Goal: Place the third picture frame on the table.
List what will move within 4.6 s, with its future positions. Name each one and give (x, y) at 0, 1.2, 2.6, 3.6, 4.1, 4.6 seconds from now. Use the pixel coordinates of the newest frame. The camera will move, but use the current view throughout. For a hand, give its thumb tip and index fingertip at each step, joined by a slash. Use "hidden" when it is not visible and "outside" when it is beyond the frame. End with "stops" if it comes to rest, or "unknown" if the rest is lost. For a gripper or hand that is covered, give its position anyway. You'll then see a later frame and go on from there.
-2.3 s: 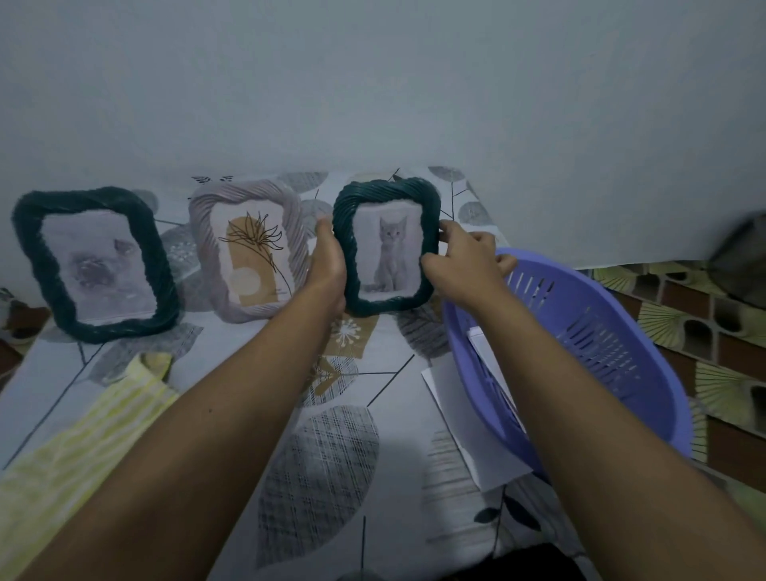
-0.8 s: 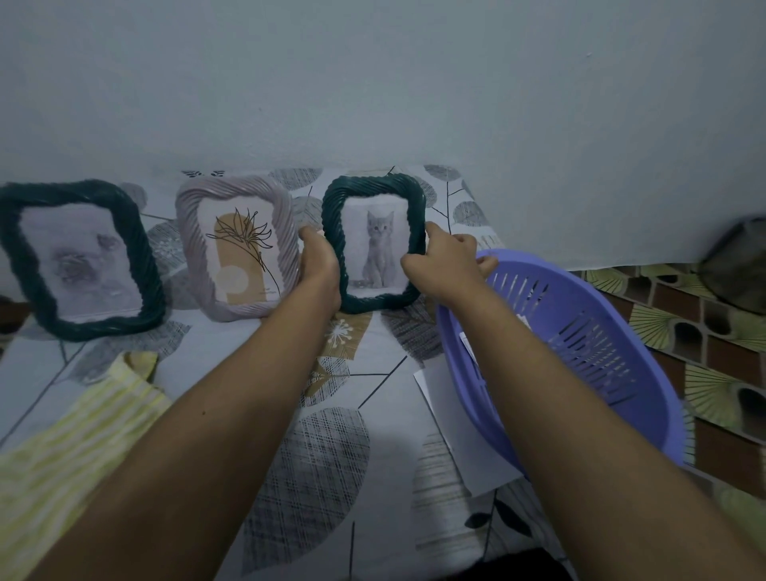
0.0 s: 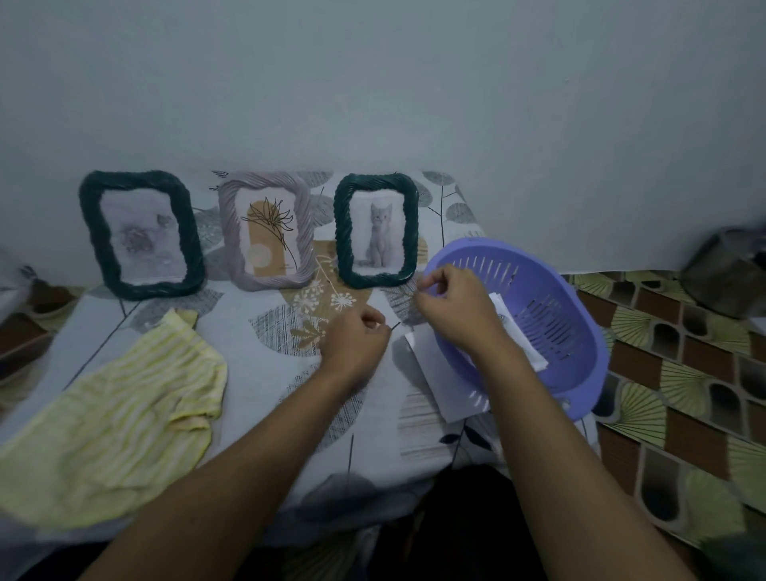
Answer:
stack of printed paper photos: (445, 377) (452, 376) (344, 365) (357, 345) (354, 345) (368, 331)
left hand: (385, 327)/(387, 324) (432, 342)/(423, 323) (305, 321)/(311, 307) (310, 326)/(305, 302) (325, 334)/(338, 330) (334, 314)/(352, 315)
right hand: (416, 294)/(418, 289) (437, 308)/(436, 302) (384, 337)/(375, 310) (372, 362)/(364, 337) (369, 355)/(363, 328) (379, 339)/(375, 302)

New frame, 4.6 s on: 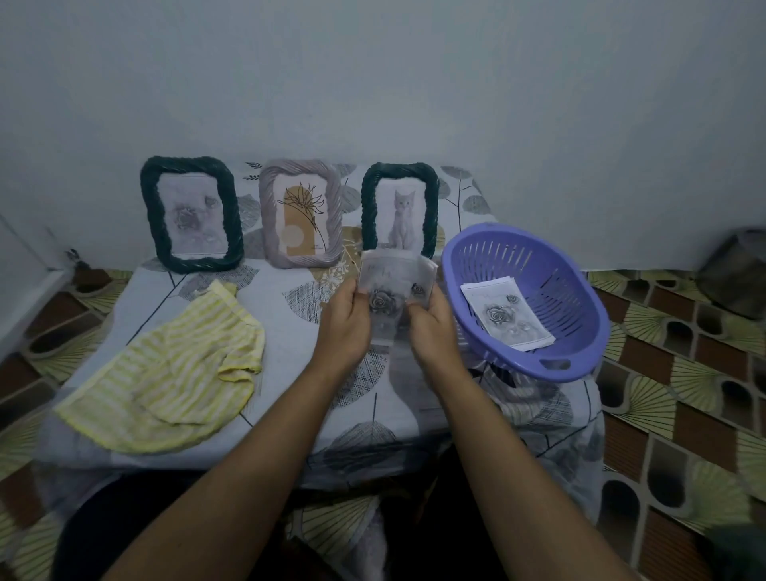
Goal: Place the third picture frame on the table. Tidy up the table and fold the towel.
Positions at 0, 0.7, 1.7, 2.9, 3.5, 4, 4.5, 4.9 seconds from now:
stack of printed paper photos: (394, 297) (509, 288) (503, 317) (488, 322) (491, 319) (508, 311) stops
yellow striped towel: (171, 374) (171, 374) (171, 374) (171, 374) (171, 374) (171, 374) (176, 362) (190, 360)
left hand: (364, 282)/(380, 284) (508, 254)/(507, 258) (493, 269)/(506, 280) (482, 288)/(482, 289) (488, 272)/(494, 267) (391, 273)/(408, 268) (240, 362)/(242, 349) (215, 356)/(221, 352)
right hand: (403, 306)/(399, 274) (526, 278)/(521, 267) (522, 295)/(526, 285) (509, 353)/(504, 301) (512, 339)/(508, 295) (439, 272)/(430, 264) (285, 365)/(282, 353) (245, 349)/(267, 331)

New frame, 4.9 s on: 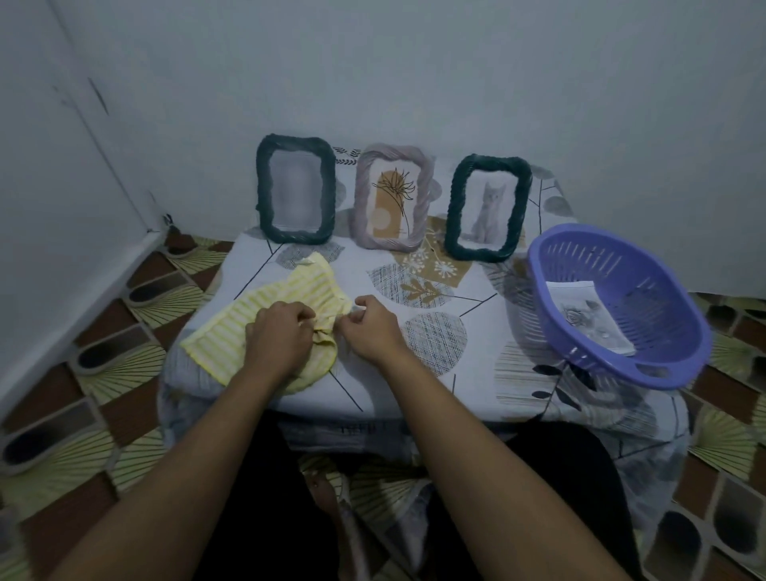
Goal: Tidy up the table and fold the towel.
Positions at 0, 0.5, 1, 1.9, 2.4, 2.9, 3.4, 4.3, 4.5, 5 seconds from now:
yellow striped towel: (269, 323) (320, 337) (372, 335) (372, 338) (382, 338) (384, 335) (385, 298) (381, 259) (387, 247) (381, 266)
left hand: (311, 319)/(314, 316) (340, 300)/(345, 294) (333, 314)/(328, 290) (365, 309)/(355, 303) (350, 304)/(344, 312) (358, 276)/(351, 297) (294, 226)/(305, 235) (284, 211)/(280, 191) (283, 192)/(275, 173) (281, 181)/(279, 182)
right hand: (339, 316)/(355, 303) (388, 303)/(387, 280) (476, 310)/(477, 288) (426, 330)/(435, 326) (432, 328)/(459, 305) (445, 315)/(458, 332) (483, 246)/(482, 242) (483, 232)/(495, 212) (491, 224)/(509, 199) (499, 225)/(509, 215)

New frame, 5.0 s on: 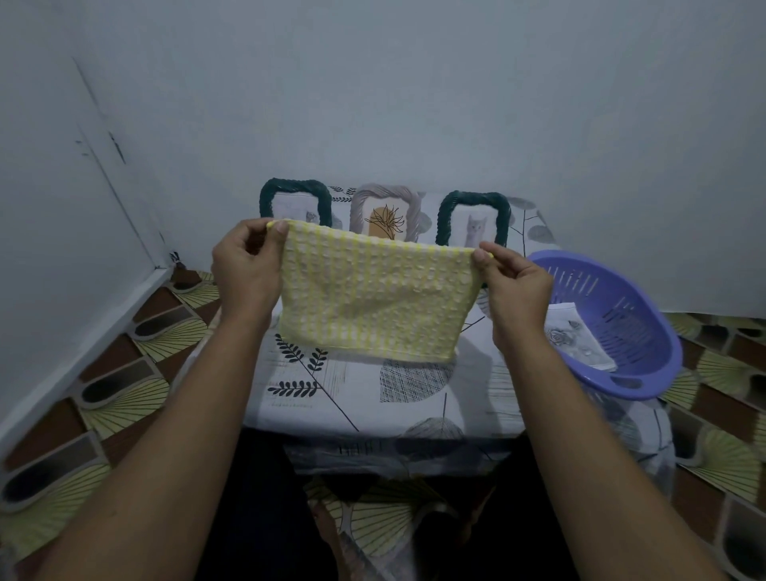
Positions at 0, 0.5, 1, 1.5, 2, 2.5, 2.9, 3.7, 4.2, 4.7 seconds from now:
yellow striped towel: (376, 294) (371, 293) (372, 322) (375, 319) (373, 317) (350, 306) (363, 312) (369, 271) (368, 332) (371, 352)
left hand: (282, 220)/(279, 221) (288, 226)/(283, 233) (391, 247)/(384, 238) (395, 250)/(393, 242) (369, 262)/(363, 253) (327, 254)/(329, 245) (322, 256)/(323, 248) (338, 245)/(344, 233) (341, 321)/(338, 325) (346, 341)/(349, 344)
right hand: (476, 252)/(484, 243) (459, 252)/(458, 251) (397, 247)/(394, 244) (405, 247)/(411, 234) (437, 235)/(416, 217) (382, 288)/(388, 264) (402, 267)/(408, 257) (413, 246)/(411, 231) (408, 329)/(405, 322) (399, 348)/(401, 349)

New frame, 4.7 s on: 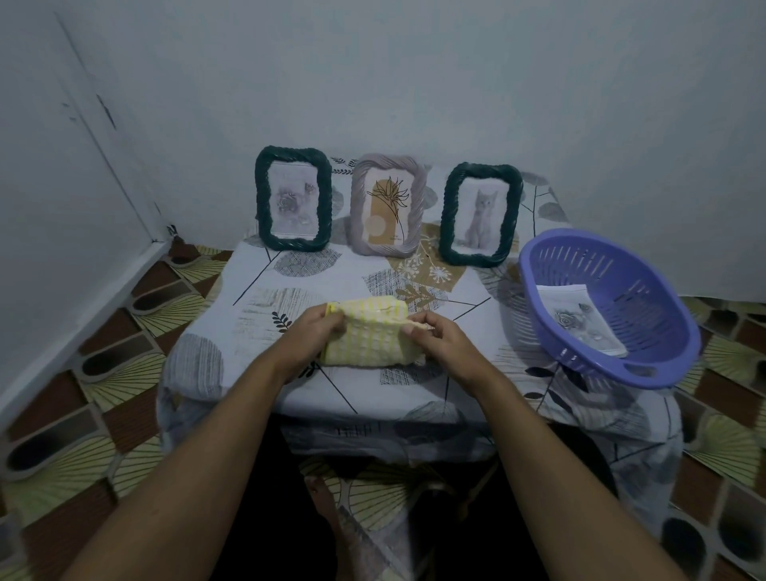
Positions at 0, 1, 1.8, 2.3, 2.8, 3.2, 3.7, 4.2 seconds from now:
yellow striped towel: (371, 333) (365, 322) (371, 327) (369, 328) (328, 332) (279, 323) (256, 304) (246, 297)
left hand: (345, 321)/(348, 324) (329, 294)/(312, 286) (359, 314)/(351, 288) (344, 318)/(344, 297) (321, 303)/(330, 304) (259, 299)/(260, 303) (233, 292)/(224, 263) (283, 292)/(278, 268)
right hand: (400, 329)/(402, 330) (402, 306)/(410, 306) (390, 311)/(406, 291) (393, 309)/(403, 302) (343, 288)/(339, 276) (326, 304)/(320, 290) (323, 312)/(323, 290) (322, 312)/(323, 289)

